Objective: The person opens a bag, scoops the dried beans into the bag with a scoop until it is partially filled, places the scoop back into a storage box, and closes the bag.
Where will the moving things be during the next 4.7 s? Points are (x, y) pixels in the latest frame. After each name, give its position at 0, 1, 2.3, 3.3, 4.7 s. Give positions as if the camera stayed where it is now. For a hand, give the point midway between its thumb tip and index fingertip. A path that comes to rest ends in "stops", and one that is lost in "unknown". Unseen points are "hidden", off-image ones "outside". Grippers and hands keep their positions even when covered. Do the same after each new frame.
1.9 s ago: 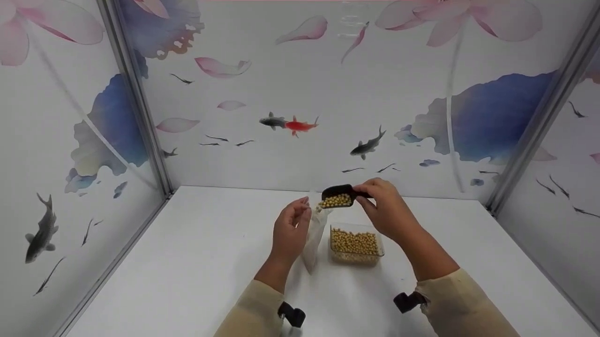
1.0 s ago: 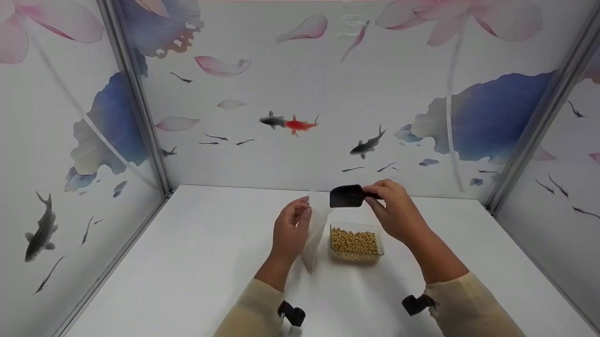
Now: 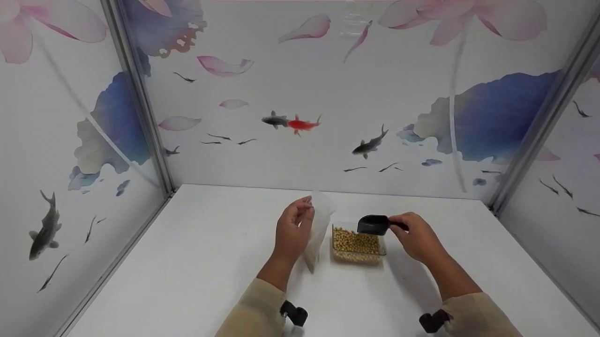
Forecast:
black plastic scoop: (376, 225) (363, 237) (357, 234) (362, 216) (350, 197)
right hand: (393, 224) (376, 235) (372, 231) (381, 218) (368, 196)

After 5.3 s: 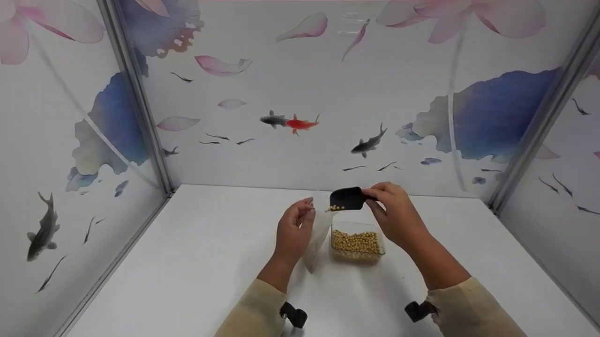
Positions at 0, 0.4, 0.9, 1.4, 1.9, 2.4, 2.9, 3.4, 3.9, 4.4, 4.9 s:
black plastic scoop: (350, 198) (356, 197) (376, 220) (372, 241) (365, 243) (357, 242) (356, 242) (355, 241) (357, 234) (362, 218) (359, 198)
right hand: (368, 198) (376, 199) (393, 220) (389, 240) (380, 244) (369, 242) (368, 241) (369, 238) (375, 233) (381, 219) (380, 201)

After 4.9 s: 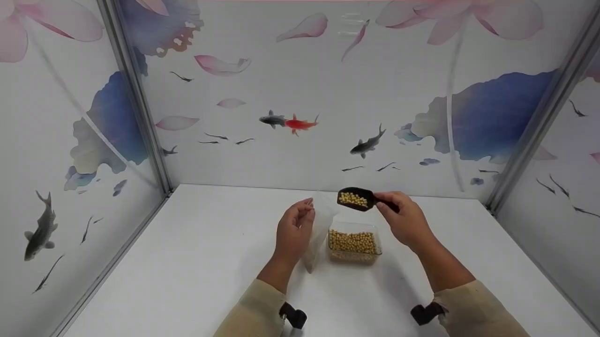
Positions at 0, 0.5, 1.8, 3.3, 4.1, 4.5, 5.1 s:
black plastic scoop: (358, 198) (349, 195) (368, 204) (353, 236) (349, 234) (351, 232) (360, 219)
right hand: (379, 201) (367, 196) (386, 206) (367, 233) (364, 231) (368, 229) (378, 221)

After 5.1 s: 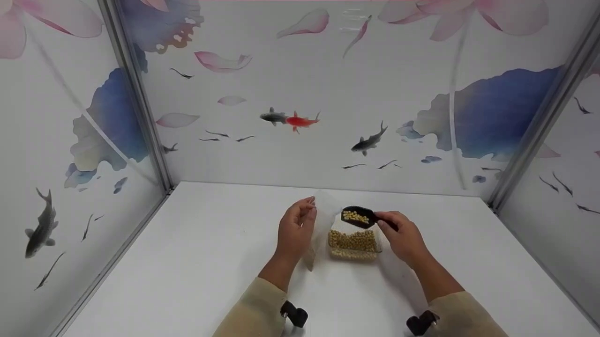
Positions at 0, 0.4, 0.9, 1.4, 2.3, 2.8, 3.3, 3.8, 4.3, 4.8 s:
black plastic scoop: (361, 217) (363, 205) (349, 200) (348, 200) (352, 201) (372, 213) (369, 238) (363, 241) (353, 241) (352, 239)
right hand: (380, 219) (382, 207) (370, 201) (367, 200) (372, 200) (391, 214) (385, 235) (377, 239) (365, 239) (365, 236)

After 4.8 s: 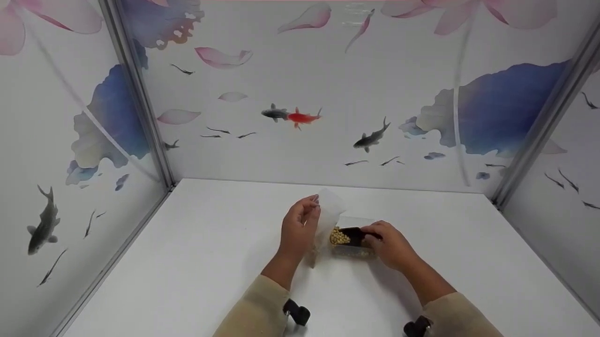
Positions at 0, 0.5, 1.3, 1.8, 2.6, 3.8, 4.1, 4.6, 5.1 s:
black plastic scoop: (353, 236) (358, 229) (366, 193) (352, 196) (361, 197) (371, 226) (368, 230) (359, 232) (351, 233)
right hand: (367, 234) (377, 227) (386, 196) (371, 197) (381, 197) (387, 225) (383, 227) (373, 230) (365, 230)

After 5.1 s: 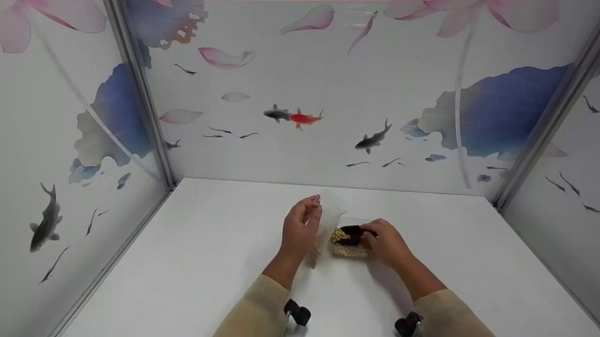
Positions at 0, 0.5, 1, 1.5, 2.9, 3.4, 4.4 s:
black plastic scoop: (352, 234) (355, 230) (361, 222) (366, 202) (358, 197) (376, 206) (377, 235)
right hand: (366, 231) (372, 227) (381, 222) (387, 205) (377, 198) (396, 209) (393, 233)

